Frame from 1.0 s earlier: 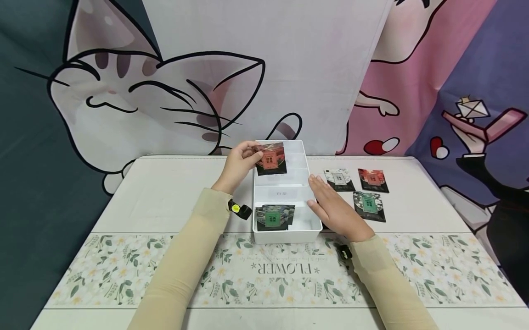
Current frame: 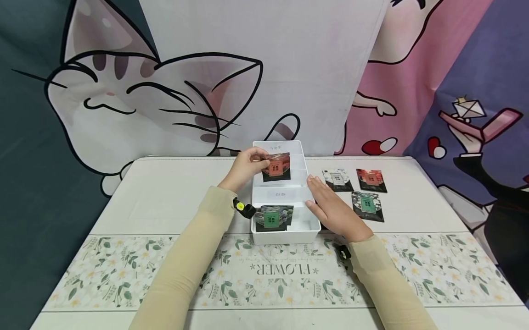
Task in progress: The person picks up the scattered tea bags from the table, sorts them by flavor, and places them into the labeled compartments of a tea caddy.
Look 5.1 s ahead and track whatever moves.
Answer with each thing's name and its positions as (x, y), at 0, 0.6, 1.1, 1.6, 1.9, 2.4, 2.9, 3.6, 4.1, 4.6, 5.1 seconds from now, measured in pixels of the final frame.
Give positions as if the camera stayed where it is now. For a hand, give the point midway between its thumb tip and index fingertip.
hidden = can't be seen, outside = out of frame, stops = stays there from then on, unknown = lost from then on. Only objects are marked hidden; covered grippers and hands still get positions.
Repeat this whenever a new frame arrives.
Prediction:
red tea bag: (276, 167) (268, 169) (268, 177) (271, 181) (272, 181) (269, 178) stops
left hand: (269, 160) (262, 163) (260, 165) (269, 176) (268, 180) (264, 170) (258, 165) (248, 164) (246, 177) (250, 184) (254, 189)

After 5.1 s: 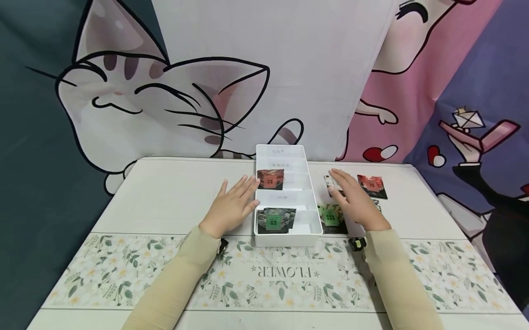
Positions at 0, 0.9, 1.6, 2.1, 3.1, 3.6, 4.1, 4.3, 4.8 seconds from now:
right hand: (330, 180) (345, 172) (344, 183) (341, 186) (341, 186) (340, 186) (339, 178) stops

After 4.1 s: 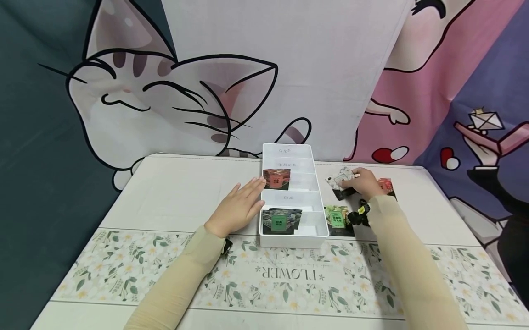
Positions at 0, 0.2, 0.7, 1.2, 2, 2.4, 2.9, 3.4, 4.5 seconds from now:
white tea bag: (341, 183) (340, 181) (342, 179) (342, 178) (343, 172) (339, 170) (329, 172) (315, 176) (301, 187)
right hand: (347, 179) (346, 176) (347, 177) (348, 175) (351, 169) (348, 166) (339, 166) (323, 170) (305, 177)

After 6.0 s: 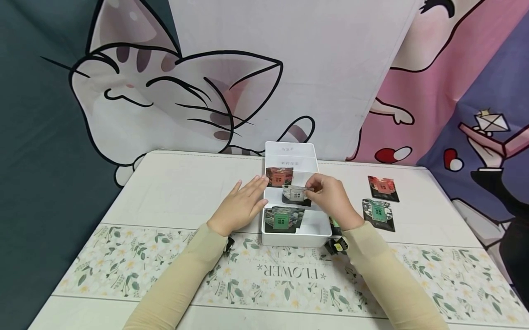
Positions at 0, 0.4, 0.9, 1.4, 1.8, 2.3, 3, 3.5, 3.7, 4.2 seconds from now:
right hand: (305, 193) (304, 195) (310, 189) (318, 184) (329, 181) (346, 182) (370, 185) (378, 196) (380, 199) (383, 208)

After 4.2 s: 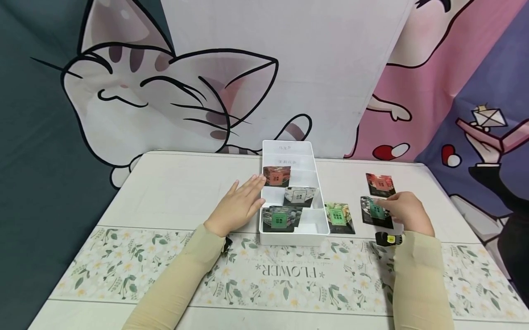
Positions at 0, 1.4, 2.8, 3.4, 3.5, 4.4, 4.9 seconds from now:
green tea bag with white flower print: (376, 212) (376, 211) (375, 211) (374, 203) (374, 202) (364, 190) (356, 185)
right hand: (381, 206) (383, 213) (384, 197) (384, 191) (384, 190) (377, 181) (370, 176)

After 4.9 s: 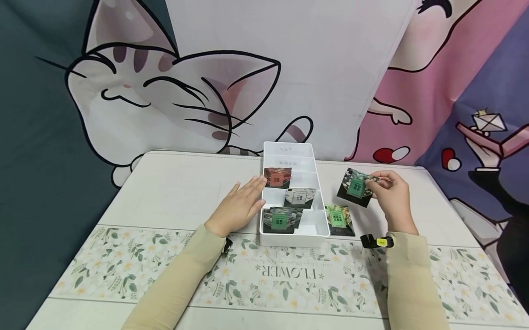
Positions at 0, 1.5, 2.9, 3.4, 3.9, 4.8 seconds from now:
green tea bag with white flower print: (356, 187) (326, 148) (295, 149) (293, 153) (291, 157) (297, 162)
right hand: (371, 178) (340, 139) (304, 139) (300, 144) (295, 150) (302, 154)

